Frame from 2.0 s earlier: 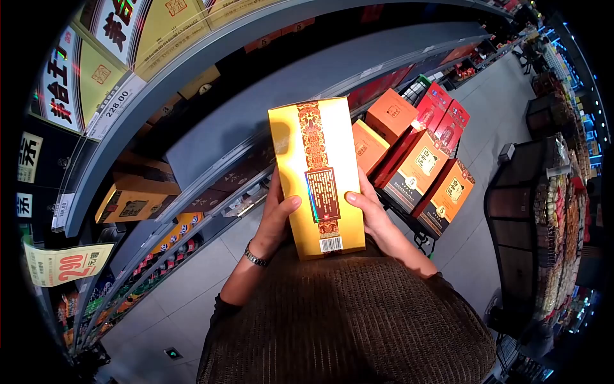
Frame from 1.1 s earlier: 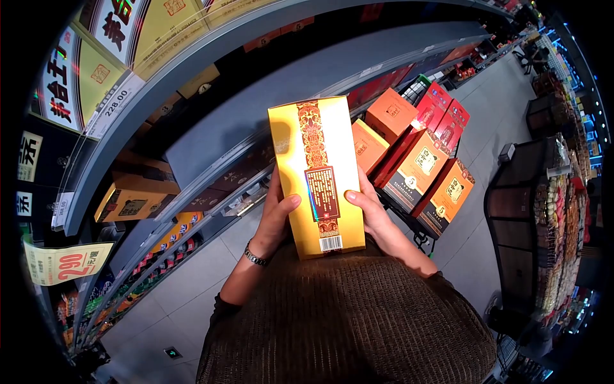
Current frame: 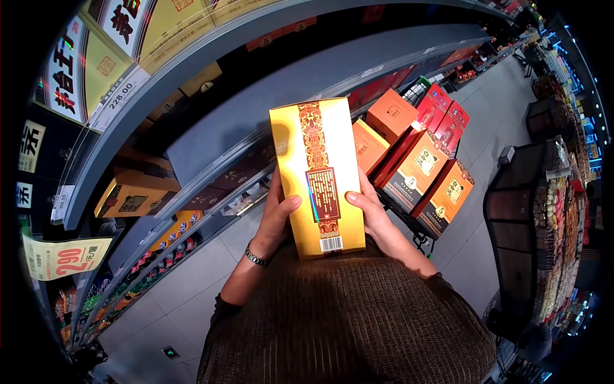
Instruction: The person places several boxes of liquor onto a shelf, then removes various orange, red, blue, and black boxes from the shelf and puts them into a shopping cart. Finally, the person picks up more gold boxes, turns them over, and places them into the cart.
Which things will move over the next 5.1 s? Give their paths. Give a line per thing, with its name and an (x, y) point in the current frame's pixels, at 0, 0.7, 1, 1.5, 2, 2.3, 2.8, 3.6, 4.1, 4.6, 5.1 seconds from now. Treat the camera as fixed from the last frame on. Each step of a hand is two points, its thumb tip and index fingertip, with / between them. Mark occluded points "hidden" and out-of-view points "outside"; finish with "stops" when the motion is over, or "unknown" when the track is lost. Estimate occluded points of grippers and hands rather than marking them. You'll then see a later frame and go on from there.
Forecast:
gold liquor box: (317, 178) (333, 178) (310, 184) (260, 199) (260, 220) (227, 172) (184, 145) (174, 163) (167, 165) stops
right hand: (346, 193)/(343, 159) (379, 190)/(344, 180) (363, 180)/(330, 173) (314, 262)/(303, 153) (237, 165)/(214, 166) (210, 112)/(185, 145) (206, 162)/(178, 121) (188, 162)/(177, 138) (188, 172)/(172, 133) (341, 137)/(351, 113) (391, 136)/(404, 96)

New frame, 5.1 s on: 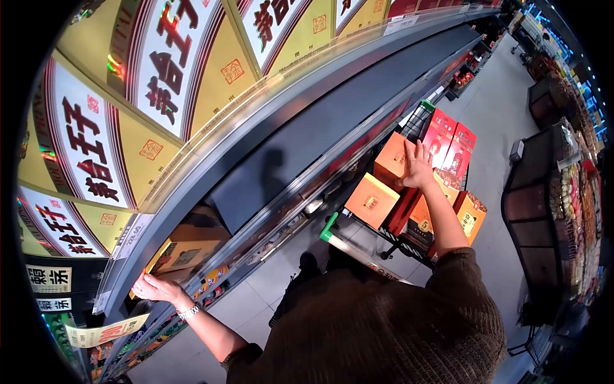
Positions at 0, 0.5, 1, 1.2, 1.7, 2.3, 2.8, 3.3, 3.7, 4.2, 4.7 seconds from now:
coral-orange liquor box: (394, 159) (401, 159) (350, 246) (337, 250) (309, 231) (304, 217) (262, 231) (248, 204) (232, 204) (223, 214) (213, 215)
left hand: (144, 274)/(140, 265) (149, 273)/(141, 265) (283, 261)/(292, 239) (290, 244)/(317, 242) (270, 251)/(292, 245) (253, 258)/(254, 230) (207, 198)/(223, 184) (209, 202)/(227, 187) (231, 255)/(228, 238) (229, 274)/(228, 262) (244, 271)/(247, 260)
right hand: (399, 184)/(408, 140) (410, 175)/(419, 134) (418, 289)/(391, 169) (373, 272)/(346, 166) (369, 175)/(340, 152) (337, 253)/(326, 224) (279, 210)/(248, 197) (245, 219)/(229, 193) (248, 200)/(247, 193) (241, 211)/(225, 198) (265, 231)/(254, 186)

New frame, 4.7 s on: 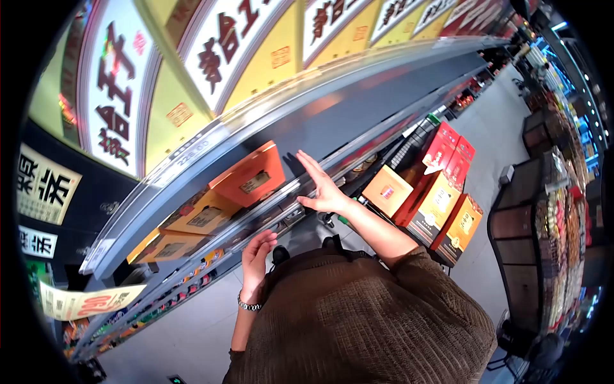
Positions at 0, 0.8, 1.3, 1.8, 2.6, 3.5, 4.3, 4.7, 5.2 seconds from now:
coral-orange liquor box: (387, 191) (391, 186) (392, 184) (415, 174) (405, 201) (367, 150) (317, 135) (307, 143) (308, 142)
left hand: (266, 243)/(270, 232) (286, 244)/(289, 234) (301, 246)/(305, 235) (311, 243)/(314, 233) (345, 221)/(358, 219) (295, 140)/(292, 128) (283, 156)/(293, 148) (294, 236)/(298, 226) (269, 239)/(271, 229)
right hand: (300, 199)/(297, 154) (392, 206)/(411, 178) (393, 208)/(408, 174) (416, 192)/(441, 155) (445, 186)/(430, 152) (414, 117)/(384, 106) (346, 100)/(318, 100) (305, 116)/(296, 122) (321, 122)/(308, 126)

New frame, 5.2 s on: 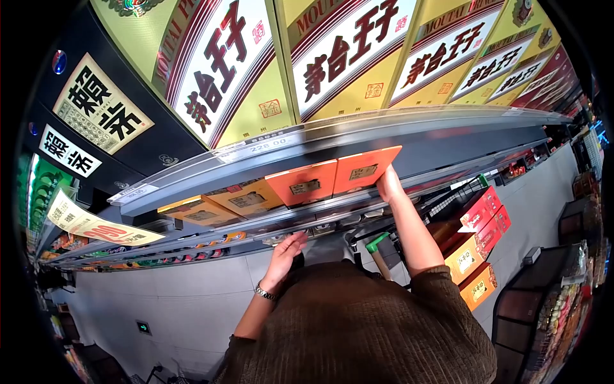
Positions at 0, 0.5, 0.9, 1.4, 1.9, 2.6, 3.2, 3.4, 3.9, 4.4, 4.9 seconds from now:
coral-orange liquor box: (365, 169) (266, 194) stops
orange liquor box with dark trim: (463, 260) (463, 260) (463, 260) (463, 260) (463, 260) (463, 260) (463, 260) (463, 260) (472, 237) (458, 244) (467, 234)
black wire shopping cart with green and white handle: (436, 240) (436, 240) (451, 254) (460, 253) (460, 255) (450, 251) (448, 244) (449, 244) (454, 236) (448, 236) (435, 237)
left hand: (297, 242)/(302, 233) (314, 246)/(318, 235) (334, 261)/(342, 251) (377, 269)/(393, 254) (383, 264)/(394, 247) (387, 253)/(398, 237) (380, 255)/(396, 246) (382, 255)/(395, 246) (390, 256)/(396, 248) (385, 259)/(397, 247) (398, 253)/(403, 255)
right hand: (382, 153)/(368, 153) (368, 255)/(379, 236) (392, 290)/(403, 292) (394, 294)/(403, 307) (397, 291)/(403, 300) (411, 279)/(408, 289) (416, 279)/(413, 290) (426, 279)/(425, 284) (454, 247)/(478, 252) (461, 242)/(485, 250) (463, 244)/(500, 252)

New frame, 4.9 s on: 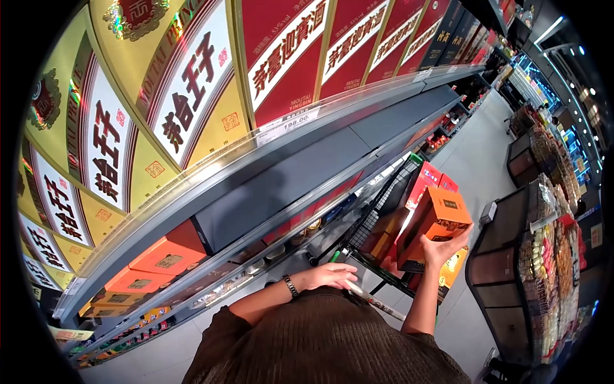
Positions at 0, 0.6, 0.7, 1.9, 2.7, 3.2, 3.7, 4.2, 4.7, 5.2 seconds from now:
orange liquor box with dark trim: (435, 227) (364, 210) (357, 215) (238, 208) (235, 214) (212, 227) stops
orange liquor box with dark trim: (452, 269) (452, 269) (452, 269) (452, 269) (452, 269) (452, 269) (452, 269) (444, 263) (442, 262) (439, 250)
left hand: (347, 272)/(356, 270) (316, 235)/(341, 232) (295, 223)/(322, 217) (219, 208)/(227, 202) (227, 292)/(229, 284) (239, 292)/(241, 283) (254, 279)/(258, 271) (287, 271)/(291, 264) (304, 282)/(307, 273) (301, 281)/(307, 272)
right hand: (423, 232)/(472, 222) (350, 258)/(433, 205) (339, 263)/(414, 213) (243, 200)/(246, 175) (244, 182)/(234, 191) (222, 196)/(214, 205) (264, 231)/(258, 216) (441, 250)/(468, 248) (435, 262)/(463, 261) (447, 253)/(465, 242)

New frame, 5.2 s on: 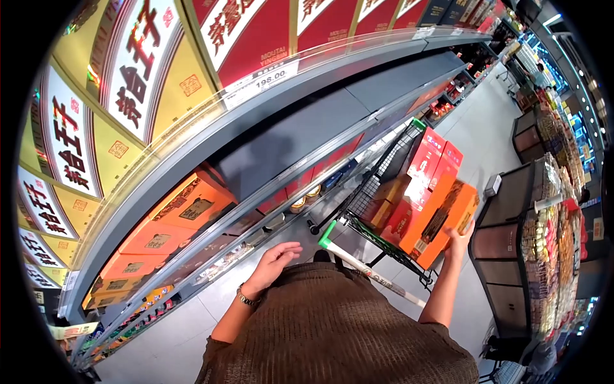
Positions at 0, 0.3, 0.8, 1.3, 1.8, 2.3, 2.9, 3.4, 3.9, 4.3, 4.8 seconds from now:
orange liquor box with dark trim: (441, 224) (412, 205) (358, 216) (367, 231) (343, 248) (308, 236) (273, 185) (267, 149) (240, 168) stops
left hand: (292, 255)/(299, 244) (326, 270)/(328, 232) (315, 291)/(279, 225) (311, 299)/(284, 226) (279, 267)/(304, 228) (272, 226)/(304, 214) (234, 170)/(249, 160) (241, 179)/(250, 172) (241, 243)/(250, 224) (235, 253)/(242, 236) (267, 255)/(274, 242)
right hand: (450, 227)/(470, 216) (439, 221)/(426, 199) (386, 250)/(366, 214) (391, 289)/(389, 227) (406, 214)/(383, 155) (334, 270)/(355, 178) (307, 215)/(284, 175) (291, 128)/(279, 101) (254, 149)/(246, 136) (257, 149)/(246, 132) (303, 218)/(306, 178)

